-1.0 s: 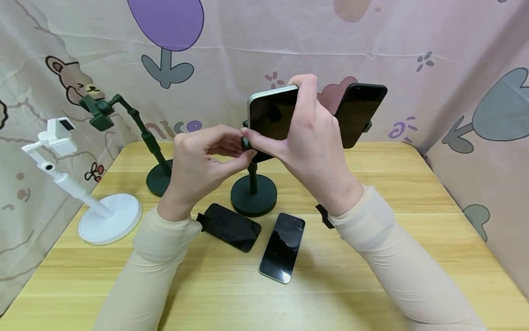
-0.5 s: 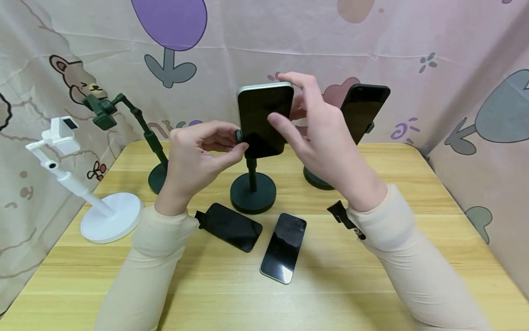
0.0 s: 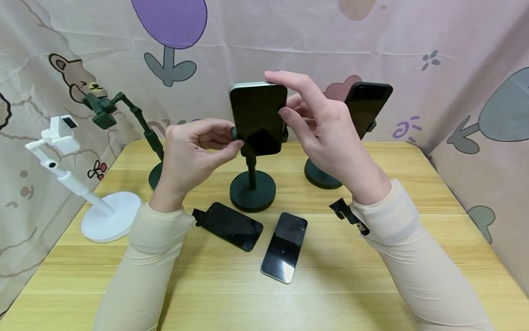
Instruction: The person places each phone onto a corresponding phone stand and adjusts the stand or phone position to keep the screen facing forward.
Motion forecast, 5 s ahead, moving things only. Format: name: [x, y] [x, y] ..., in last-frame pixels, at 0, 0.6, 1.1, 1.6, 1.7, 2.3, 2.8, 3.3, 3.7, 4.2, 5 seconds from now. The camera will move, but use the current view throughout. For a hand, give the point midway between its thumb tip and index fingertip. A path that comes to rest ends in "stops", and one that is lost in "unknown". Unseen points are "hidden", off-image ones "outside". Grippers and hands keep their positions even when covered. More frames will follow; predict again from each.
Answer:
left hand: [233, 138] [232, 139] [232, 139] [232, 139] [232, 139] [231, 140] [230, 138] [230, 136] [231, 134] [231, 137] [215, 117]
right hand: [270, 92] [268, 99] [269, 103] [272, 102] [274, 103] [282, 112] [279, 129] [278, 130] [278, 130] [278, 131] [281, 140]

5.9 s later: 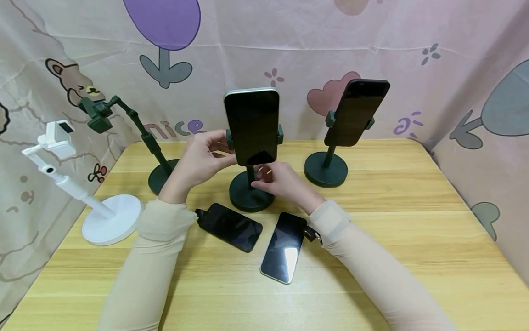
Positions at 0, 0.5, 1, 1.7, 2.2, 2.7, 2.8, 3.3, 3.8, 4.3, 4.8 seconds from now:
phone with pale green edge: [253, 127] [253, 127] [247, 125] [247, 119] [271, 113] [287, 103] stops
dark green phone stand: [250, 174] [251, 173] [252, 171] [255, 167] [265, 159] [275, 151] stops
left hand: [233, 151] [237, 148] [234, 149] [235, 145] [255, 137] [270, 128] stops
right hand: [247, 177] [245, 176] [247, 172] [248, 169] [256, 159] [269, 157] stops

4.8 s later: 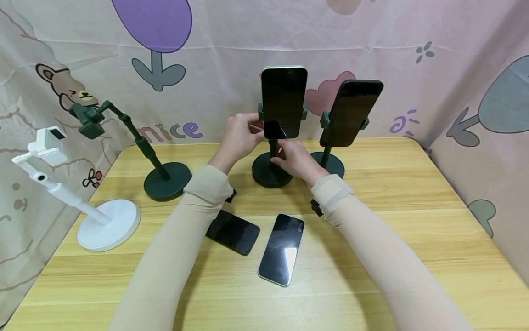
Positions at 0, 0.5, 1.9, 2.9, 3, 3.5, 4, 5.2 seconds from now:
dark green phone stand: [145, 146] [145, 146] [145, 146] [145, 146] [145, 146] [151, 146] [172, 148] [208, 157]
left hand: [267, 127] [262, 130] [199, 144] [129, 143] [130, 141] [139, 140] [161, 140] [200, 155]
right hand: [266, 155] [266, 160] [233, 186] [195, 182] [190, 182] [177, 180] [188, 172] [204, 176]

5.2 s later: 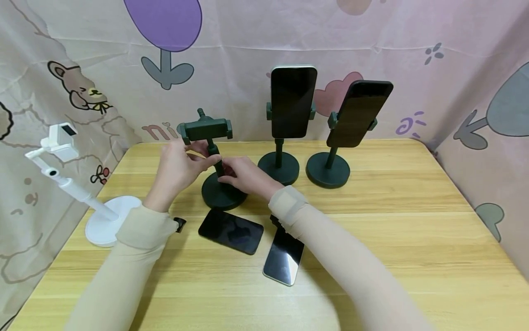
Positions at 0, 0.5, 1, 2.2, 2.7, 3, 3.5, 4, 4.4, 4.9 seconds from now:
dark green phone stand: [215, 155] [223, 162] [227, 167] [230, 171] stops
black phone: [231, 232] [231, 232] [231, 232] [231, 232] [231, 232] [231, 232] [231, 232] [213, 247] stops
left hand: [208, 153] [215, 162] [222, 165] [224, 173] [223, 168] [218, 166] [209, 179] [198, 206] [197, 234] [197, 249]
right hand: [210, 174] [218, 182] [221, 187] [227, 202] [227, 217] [218, 225] [217, 246] [219, 258] [228, 257] [229, 261]

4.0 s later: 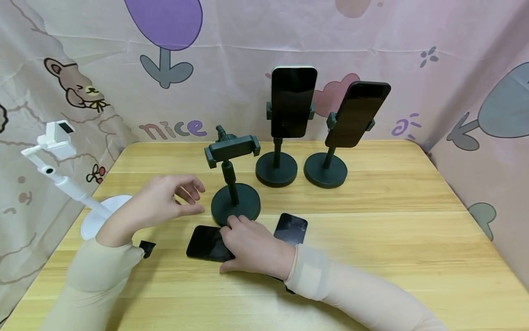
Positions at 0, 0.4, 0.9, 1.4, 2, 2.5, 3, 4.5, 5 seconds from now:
black phone: [215, 245] [214, 245] [213, 247] [210, 247] [211, 250] [207, 249] [207, 246] [218, 234] [219, 234]
left hand: [197, 205] [195, 234] [195, 249] [197, 249] [198, 252] [196, 250] [195, 243] [192, 222] [192, 221]
right hand: [217, 257] [227, 257] [228, 261] [221, 261] [222, 259] [220, 260] [221, 255] [219, 242] [218, 241]

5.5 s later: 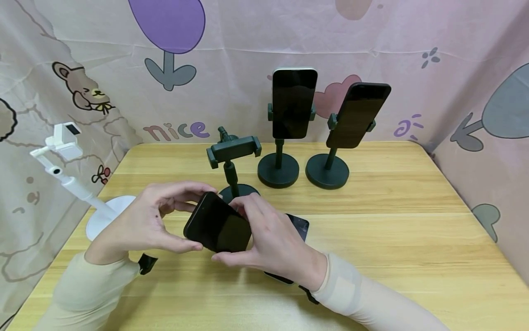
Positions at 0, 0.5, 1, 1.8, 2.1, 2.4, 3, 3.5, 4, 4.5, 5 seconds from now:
black phone: [218, 223] [222, 223] [228, 219] [254, 197] [259, 190] [266, 180] [265, 152] [261, 136] [253, 121] [248, 117] [242, 120]
left hand: [199, 222] [207, 222] [193, 211] [189, 173] [193, 169] [198, 165] [208, 160] [208, 160] [208, 160] [209, 158] [206, 156]
right hand: [216, 235] [219, 231] [222, 227] [246, 202] [252, 194] [255, 187] [252, 163] [250, 144] [243, 126] [238, 124] [232, 124]

